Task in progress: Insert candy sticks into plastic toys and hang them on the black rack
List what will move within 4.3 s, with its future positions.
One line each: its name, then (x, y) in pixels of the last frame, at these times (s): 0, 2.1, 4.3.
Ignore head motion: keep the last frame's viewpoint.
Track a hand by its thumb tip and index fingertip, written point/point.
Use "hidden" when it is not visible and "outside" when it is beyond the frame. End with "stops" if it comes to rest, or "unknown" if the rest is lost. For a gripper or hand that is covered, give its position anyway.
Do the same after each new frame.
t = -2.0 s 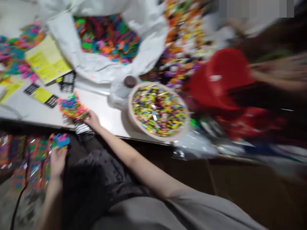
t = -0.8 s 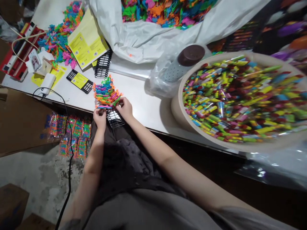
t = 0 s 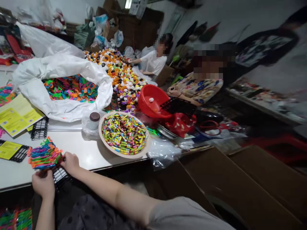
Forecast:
pink and yellow candy stick: hidden (116, 142) outside
right hand: (60, 161)/(63, 158) (113, 144)/(115, 142) unknown

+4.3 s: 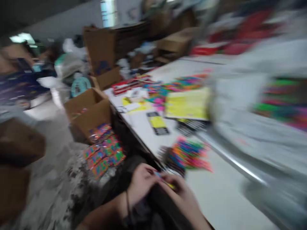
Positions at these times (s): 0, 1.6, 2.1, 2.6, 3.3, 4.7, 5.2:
green and orange plastic toys: hidden hidden hidden (172, 179) (156, 173) (169, 185) (166, 187)
blue and orange plastic toys: hidden hidden outside (184, 181) (170, 191) (183, 187) (178, 189)
pink and yellow candy stick: (164, 181) hidden hidden (191, 200) (195, 203) (195, 215) (186, 214)

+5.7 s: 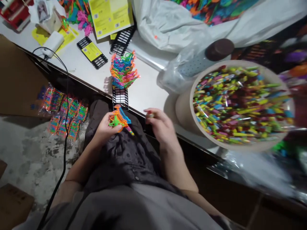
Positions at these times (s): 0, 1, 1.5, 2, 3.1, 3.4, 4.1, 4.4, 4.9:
green and orange plastic toys: (116, 121) (112, 118) (110, 116) (100, 119) (108, 114) (109, 93) (107, 85) (113, 87) (115, 83)
blue and orange plastic toys: (123, 116) (118, 113) (118, 107) (151, 92) (128, 85) (126, 85) (123, 86) (122, 86) (123, 83)
pink and yellow candy stick: (130, 131) (129, 129) (120, 124) (108, 127) hidden hidden hidden hidden hidden
yellow wrapped candy stick: (150, 116) (126, 118) (127, 113) (165, 85) hidden hidden hidden hidden hidden
left hand: (122, 126)/(118, 116) (118, 121)/(110, 108) (114, 118)/(111, 111) (106, 126)/(104, 114) (104, 116)/(104, 111) (113, 95)/(102, 91) (110, 86)/(103, 84) (115, 88)/(109, 86) (116, 86)/(111, 84)
right hand: (147, 119)/(144, 112) (127, 120)/(121, 118) (126, 115)/(123, 115) (139, 95)/(141, 91) (126, 90)/(129, 89) (126, 90)/(129, 90) (126, 90)/(129, 89) (127, 91)/(129, 90) (126, 89)/(128, 86)

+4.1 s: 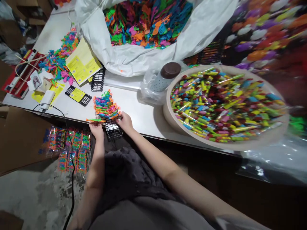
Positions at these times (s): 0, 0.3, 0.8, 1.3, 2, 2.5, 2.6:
green and orange plastic toys: (97, 120) (103, 121) (104, 117) (105, 116) (106, 117) (109, 118) (111, 118)
left hand: (100, 121)/(94, 121) (105, 121)/(100, 120) (105, 119)/(101, 119) (105, 119)/(101, 117) (106, 121)/(103, 118) (105, 126)/(103, 123) (101, 139)/(100, 136)
right hand: (116, 119)/(118, 118) (116, 119)/(118, 118) (115, 118)/(116, 115) (116, 117)/(117, 115) (116, 117)/(118, 115) (118, 120)/(118, 118) (121, 123)/(120, 120)

